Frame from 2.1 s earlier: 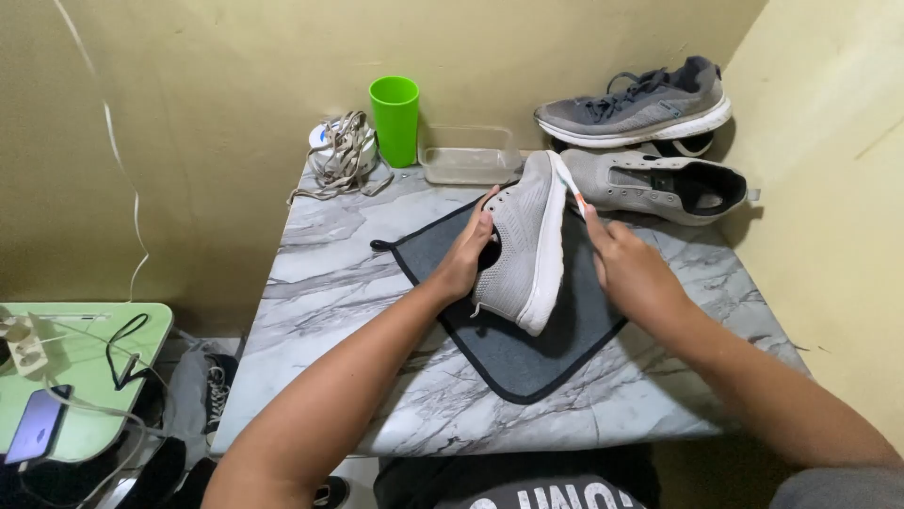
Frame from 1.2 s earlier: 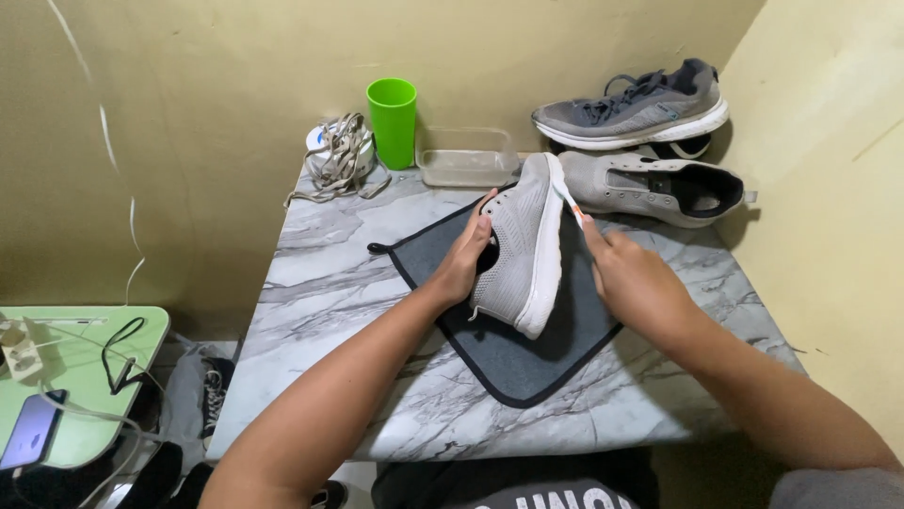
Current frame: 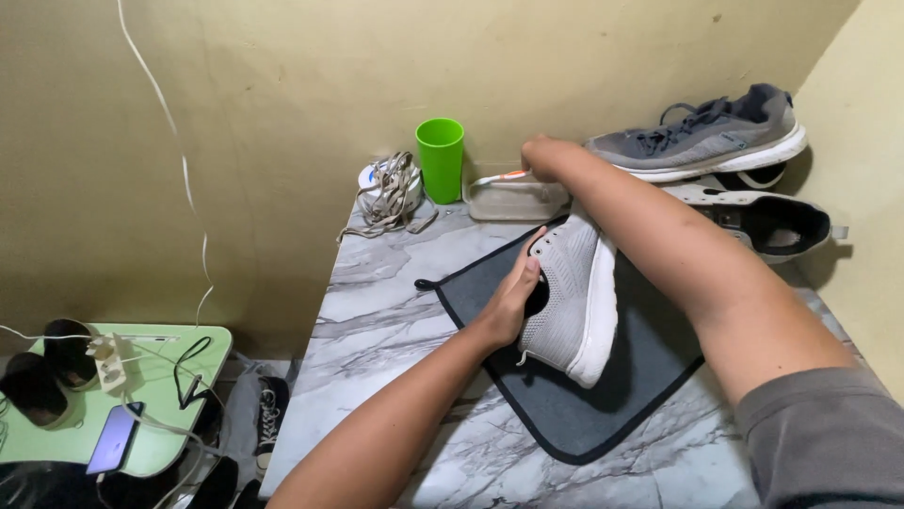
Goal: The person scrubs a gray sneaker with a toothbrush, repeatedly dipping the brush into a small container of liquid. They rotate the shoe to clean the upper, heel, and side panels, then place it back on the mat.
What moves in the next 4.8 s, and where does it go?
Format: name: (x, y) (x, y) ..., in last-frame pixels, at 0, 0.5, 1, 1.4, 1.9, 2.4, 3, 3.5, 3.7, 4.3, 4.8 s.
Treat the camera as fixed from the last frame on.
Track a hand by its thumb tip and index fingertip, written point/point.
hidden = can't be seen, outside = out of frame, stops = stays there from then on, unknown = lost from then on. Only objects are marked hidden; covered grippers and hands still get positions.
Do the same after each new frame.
light gray laceless sneaker: (572, 300) (573, 300) (567, 293) (567, 296) (567, 282) stops
white and orange toothbrush: (517, 175) (516, 184) (533, 169) (546, 180) (599, 245) (609, 276) (601, 281) (595, 287) (599, 280) (601, 274) (605, 264)
left hand: (532, 250)/(545, 222) (533, 253)/(544, 224) (526, 249)/(541, 222) (527, 249)/(544, 222) (521, 262)/(540, 224) (523, 253)/(537, 231) (528, 248)/(537, 243) (529, 247)/(536, 237) (528, 246)/(534, 235) stops
right hand: (533, 175)/(526, 173) (533, 185)/(526, 180) (550, 175)/(548, 172) (562, 189)/(568, 191) (631, 268)/(618, 248) (632, 294)/(618, 273) (639, 300)/(612, 281) (631, 307)/(605, 288) (633, 301)/(608, 284) (632, 297)/(608, 274) (636, 286)/(613, 265)

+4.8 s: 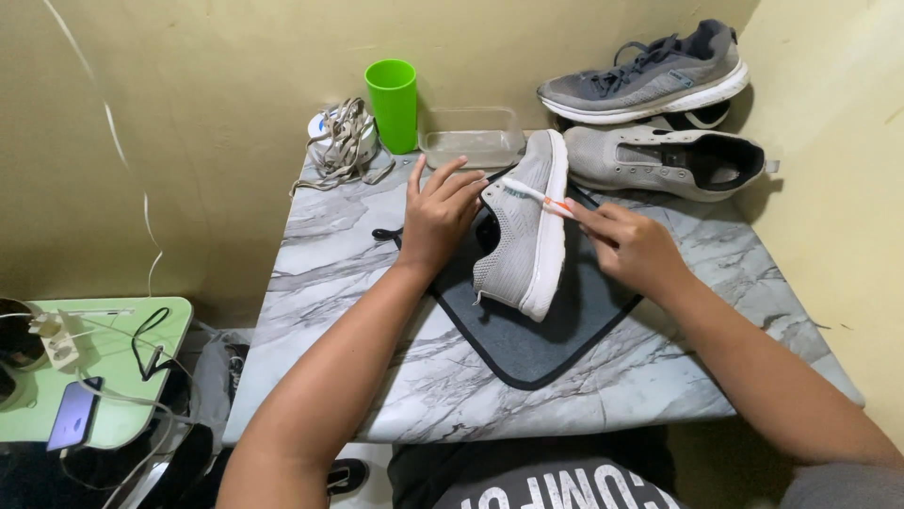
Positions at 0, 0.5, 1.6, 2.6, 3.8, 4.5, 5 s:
white and orange toothbrush: (561, 208) (559, 209) (567, 182) (528, 219) (518, 235) (522, 223) (522, 226)
right hand: (591, 228)/(568, 208) (584, 230)/(563, 209) (585, 199)/(581, 193) (547, 251)/(539, 224) (540, 283)/(530, 239) (543, 265)/(533, 226) (545, 267)/(536, 231)

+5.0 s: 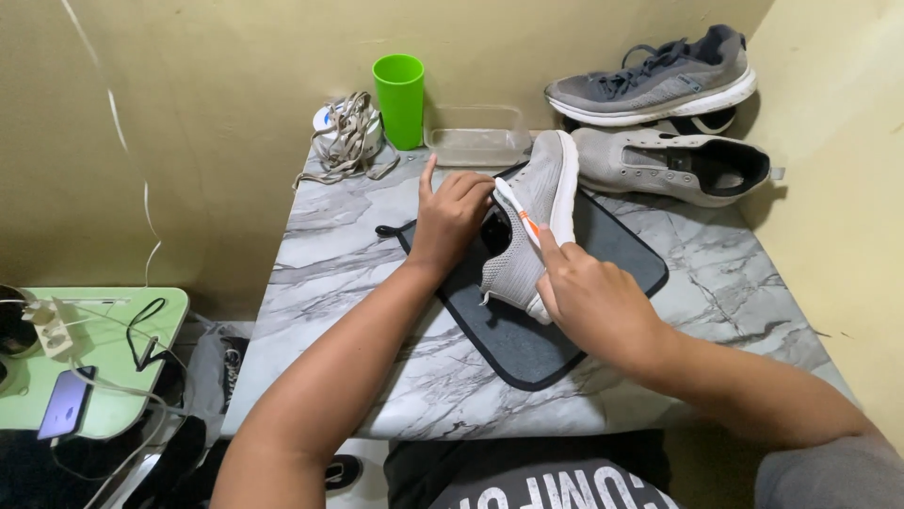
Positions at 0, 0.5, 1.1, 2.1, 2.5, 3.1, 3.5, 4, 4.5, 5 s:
white and orange toothbrush: (530, 225) (530, 216) (521, 271) (549, 222) (546, 235) (597, 242) (590, 250) (587, 184) (606, 161) (611, 148)
left hand: (491, 193)/(493, 186) (491, 189)/(492, 183) (490, 187)/(489, 186) (512, 217)/(492, 198) (514, 216)/(490, 200) (517, 217)/(494, 198) (516, 216)/(494, 197) (488, 214)/(493, 182) (498, 196)/(528, 168) (494, 214)/(521, 174)
right hand: (552, 267)/(543, 230) (548, 259)/(541, 218) (542, 329)/(535, 272) (524, 228)/(557, 217) (527, 238)/(556, 228) (597, 216)/(614, 230) (581, 227)/(597, 242) (559, 203)/(582, 224) (582, 181)/(585, 204) (590, 179)/(580, 179)

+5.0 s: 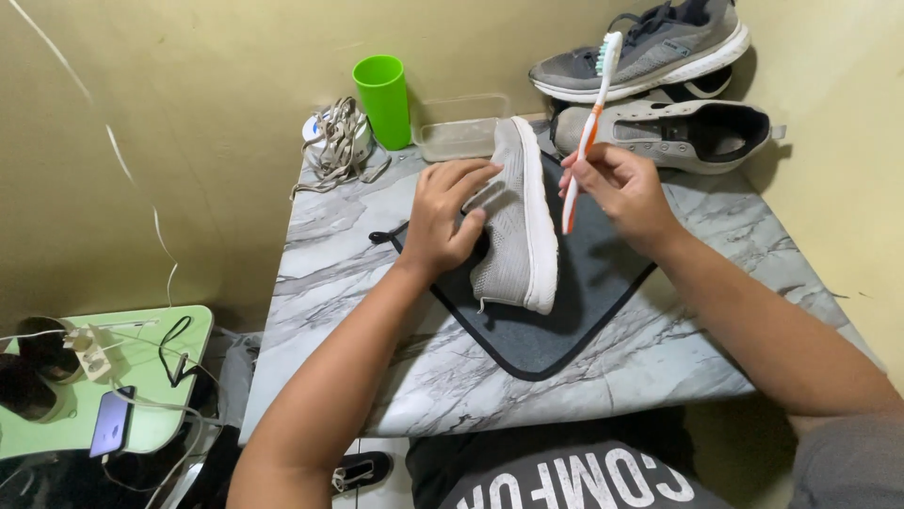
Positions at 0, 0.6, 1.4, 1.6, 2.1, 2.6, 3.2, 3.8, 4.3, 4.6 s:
white and orange toothbrush: (590, 130) (553, 143) (461, 104) (472, 118) (461, 124) (436, 115) (426, 139) (429, 147) (450, 250) (448, 248)
left hand: (477, 210)/(501, 167) (520, 191)/(523, 156) (444, 102)/(453, 108) (458, 103)/(466, 109) (444, 110)/(453, 118) (422, 120)/(431, 126) (416, 162)/(428, 136) (413, 165)/(427, 139) (474, 230)/(440, 259) (463, 227)/(441, 252)
right hand: (572, 164)/(564, 164) (557, 184)/(556, 158) (576, 175)/(570, 202) (573, 176)/(568, 204) (570, 179)/(566, 207) stops

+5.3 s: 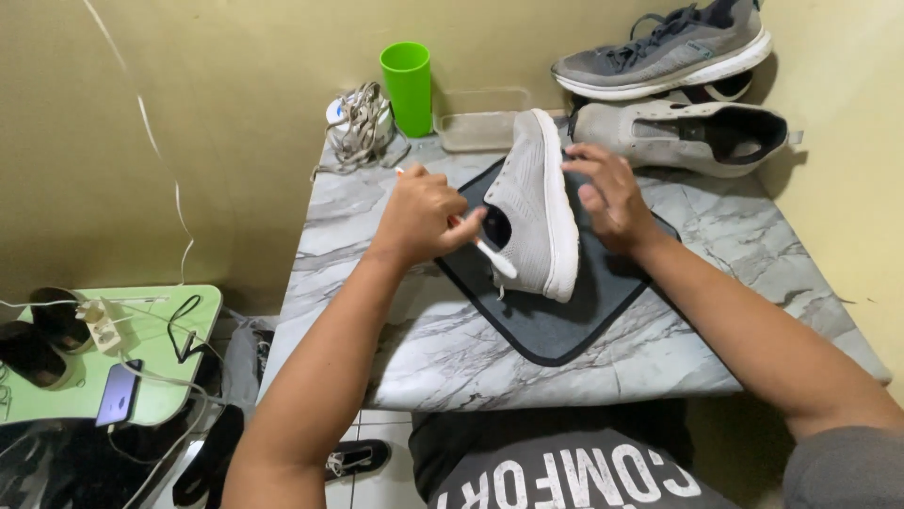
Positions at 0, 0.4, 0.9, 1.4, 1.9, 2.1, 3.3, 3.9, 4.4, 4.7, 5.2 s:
white and orange toothbrush: (460, 228) (465, 229) (460, 221) (453, 214) (453, 213) (458, 217) (439, 133) (475, 173) (459, 190) (443, 196) (463, 215)
left hand: (484, 213)/(451, 226) (489, 215)/(454, 226) (484, 208)/(451, 220) (476, 197)/(444, 212) (477, 201)/(444, 212) (482, 208)/(451, 214) (417, 177)/(450, 143) (441, 192)/(439, 153) (435, 171)/(426, 139) (435, 151)/(441, 163) (464, 178)/(457, 180)
right hand: (585, 190)/(563, 166) (573, 246)/(562, 155) (563, 252)/(566, 152) (561, 250)/(562, 156) (562, 250)/(562, 159) (562, 250)/(561, 158) (562, 243)/(558, 158) stops

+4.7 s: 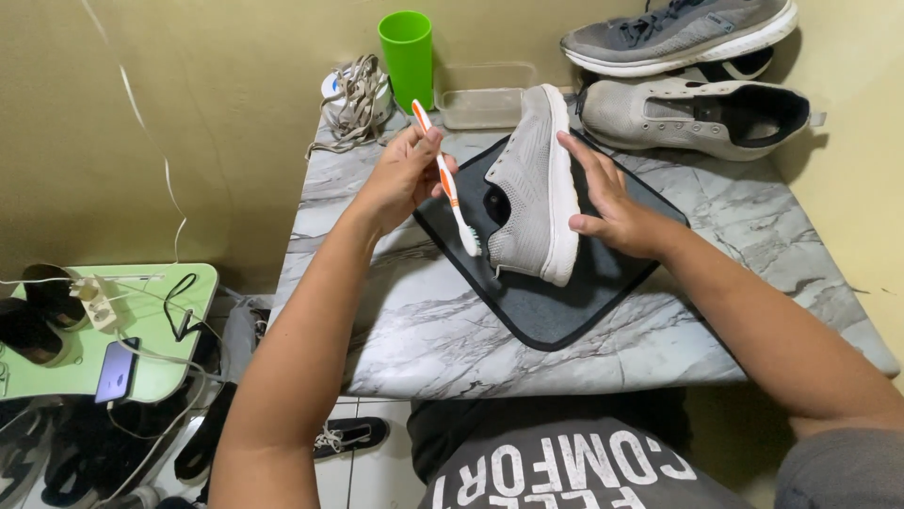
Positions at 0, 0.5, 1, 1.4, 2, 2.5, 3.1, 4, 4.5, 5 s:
white and orange toothbrush: (446, 177) (466, 197) (454, 177) (458, 182) (467, 186) (450, 170) (468, 191) (467, 181) (484, 184) (464, 167)
left hand: (438, 128)/(444, 141) (468, 157)/(461, 159) (444, 139)/(440, 144) (449, 144)/(445, 149) (460, 146)/(454, 150) (438, 132)/(433, 136) (470, 152)/(463, 152) (462, 140)/(458, 138) (486, 146)/(479, 142) (445, 130)/(440, 137)

